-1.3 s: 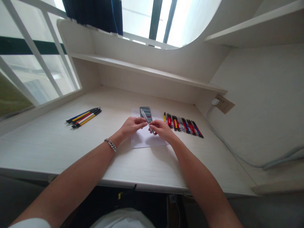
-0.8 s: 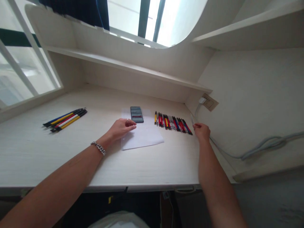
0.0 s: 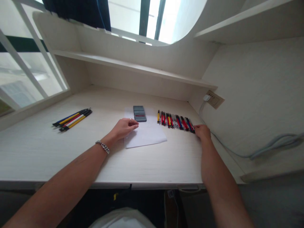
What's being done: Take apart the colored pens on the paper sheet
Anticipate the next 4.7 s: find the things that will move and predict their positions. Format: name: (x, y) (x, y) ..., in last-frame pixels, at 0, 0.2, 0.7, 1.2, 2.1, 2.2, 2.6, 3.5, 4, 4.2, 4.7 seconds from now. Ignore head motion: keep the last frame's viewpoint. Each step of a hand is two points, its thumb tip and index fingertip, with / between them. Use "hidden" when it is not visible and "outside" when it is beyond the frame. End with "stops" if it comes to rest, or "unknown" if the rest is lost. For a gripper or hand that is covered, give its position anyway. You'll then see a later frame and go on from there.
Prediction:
white pen barrel with black clicker: (74, 121) (74, 121) (74, 121) (73, 116) (139, 128) (138, 128) (135, 128) (137, 127) stops
left hand: (138, 126)/(139, 125) (131, 122)/(132, 122) (78, 120)/(75, 121) (81, 118)/(75, 121) (137, 128)/(136, 128) (136, 127)/(135, 126) (127, 120)/(128, 121) (138, 128)/(138, 129) stops
right hand: (194, 126)/(194, 127) (194, 126)/(194, 127) (178, 119)/(177, 118) (173, 122)/(171, 121) (169, 124)/(167, 124) (166, 124)/(165, 124) (151, 121)/(148, 121) (146, 127)/(145, 126) (145, 125)/(145, 130) stops

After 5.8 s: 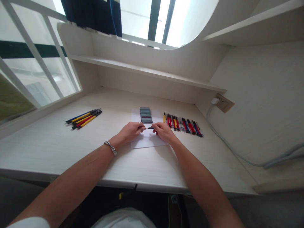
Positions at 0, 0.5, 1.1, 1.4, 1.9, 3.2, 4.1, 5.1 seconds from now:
white pen barrel with black clicker: (144, 128) (144, 127) (142, 126) (142, 125) (142, 126) (139, 123) (143, 128) (141, 126)
black pen grip tip: (152, 128) (155, 126) (158, 125) (152, 123) stops
left hand: (145, 128)/(144, 131) (140, 129)/(147, 127) (138, 127)/(143, 126) (138, 127)/(143, 126) (139, 128)/(143, 127) (137, 126)/(141, 124) (144, 128)/(147, 130) (142, 127)/(144, 126)
right hand: (151, 126)/(151, 129) (154, 128)/(152, 126) (158, 126)/(155, 125) (153, 125)/(151, 124) (151, 126)/(149, 127) (157, 126)/(154, 128) (145, 126)/(145, 130) (153, 127)/(149, 124)

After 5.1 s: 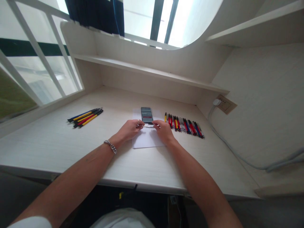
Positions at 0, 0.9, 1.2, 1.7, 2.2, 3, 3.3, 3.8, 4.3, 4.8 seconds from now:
white pen barrel with black clicker: (142, 125) (150, 134) (150, 134) (146, 130) (145, 125) (145, 127) (146, 127) (145, 122) stops
thin ink refill: (150, 127) (152, 128) (153, 127) (152, 128) (152, 128) (152, 128) (152, 128) (152, 127) (159, 119) (157, 121)
left hand: (143, 127)/(145, 126) (146, 131)/(146, 130) (139, 126)/(142, 126) (148, 131)/(149, 130) (147, 127)/(146, 127) (145, 130)/(148, 128) (145, 130)/(148, 128) (146, 125)/(147, 125) (142, 125)/(144, 124) (141, 125)/(144, 124)
right hand: (154, 127)/(151, 124) (161, 130)/(158, 129) (161, 131)/(159, 130) (155, 130)/(153, 129) (155, 130)/(153, 130) (154, 123)/(154, 122) (152, 125)/(151, 124) (159, 128)/(158, 127) (163, 122)/(161, 121) (164, 123)/(160, 123)

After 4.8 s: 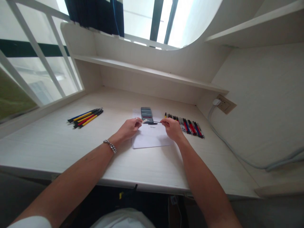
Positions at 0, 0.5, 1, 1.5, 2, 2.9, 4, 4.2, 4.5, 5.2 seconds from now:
black pen grip tip: (152, 124) (152, 124) (152, 124) (152, 124) (152, 124) (153, 124) (161, 120) (161, 121) (161, 121) (155, 126)
thin ink refill: (156, 122) (152, 123) (152, 120) (152, 121) (152, 122) (149, 124) (151, 121) (151, 122) (151, 122) hidden
left hand: (141, 125)/(143, 124) (144, 128)/(147, 127) (143, 126)/(145, 126) (142, 126)/(145, 126) (142, 127)/(145, 127) (143, 128)/(145, 127) (141, 126)/(144, 126) (140, 126)/(144, 126) (140, 127)/(144, 126) (144, 129)/(147, 129)
right hand: (164, 123)/(160, 123) (156, 123)/(154, 121) (153, 128)/(153, 128) (163, 120)/(161, 120) (162, 121)/(159, 122) (154, 125)/(154, 123) (166, 121)/(162, 120) (166, 121)/(162, 120) (166, 121)/(162, 120) (158, 125)/(154, 125)

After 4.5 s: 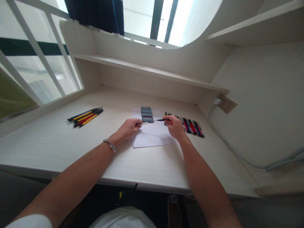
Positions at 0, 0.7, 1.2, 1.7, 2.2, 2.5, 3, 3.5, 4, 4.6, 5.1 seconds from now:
white pen barrel with black clicker: (143, 124) (144, 126) (146, 127) (146, 126) (147, 127) (147, 126) (147, 128) (170, 116) (182, 115) (188, 115) (188, 116)
black pen grip tip: (161, 120) (155, 125) (156, 127) (156, 125) (156, 126) (156, 126) (154, 131) (159, 124) (174, 127) stops
left hand: (140, 126)/(144, 126) (144, 128)/(147, 129) (146, 128)/(147, 128) (146, 128)/(147, 128) (146, 128)/(147, 128) (146, 128)/(147, 128) (148, 129)/(148, 124) (138, 122)/(141, 121) stops
right hand: (166, 121)/(162, 120) (158, 124)/(154, 124) (157, 123)/(154, 127) (155, 125)/(154, 127) (155, 126)/(154, 128) (155, 126)/(154, 129) (152, 131)/(151, 131) (160, 121)/(162, 120) (191, 107)/(181, 118) (198, 107)/(185, 121) (198, 107)/(185, 120)

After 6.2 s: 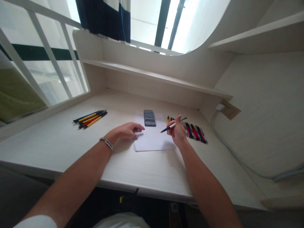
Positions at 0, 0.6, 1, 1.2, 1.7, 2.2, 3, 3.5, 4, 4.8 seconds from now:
white pen barrel with black clicker: (177, 123) (155, 128) (154, 130) (154, 129) (165, 126) (157, 124) (154, 131) (208, 130) (208, 138) (208, 138)
black pen grip tip: (165, 130) (143, 132) (142, 133) (142, 133) (150, 128) (147, 126) (146, 127) (204, 121) (203, 129) (202, 130)
left hand: (137, 137)/(144, 131) (138, 139)/(145, 131) (139, 138)/(145, 131) (138, 139)/(145, 131) (142, 135)/(145, 128) (146, 128)/(146, 128) (144, 127)/(144, 124) (144, 130)/(145, 127) (144, 130)/(144, 128) (123, 124)/(124, 124)
right hand: (180, 114)/(170, 126) (145, 130)/(146, 131) (144, 133)/(144, 134) (145, 133)/(144, 134) (151, 125)/(152, 128) (164, 116)/(160, 123) (157, 133)/(155, 134) (208, 132)/(208, 131) (209, 139)/(209, 139) (162, 138)/(160, 139)

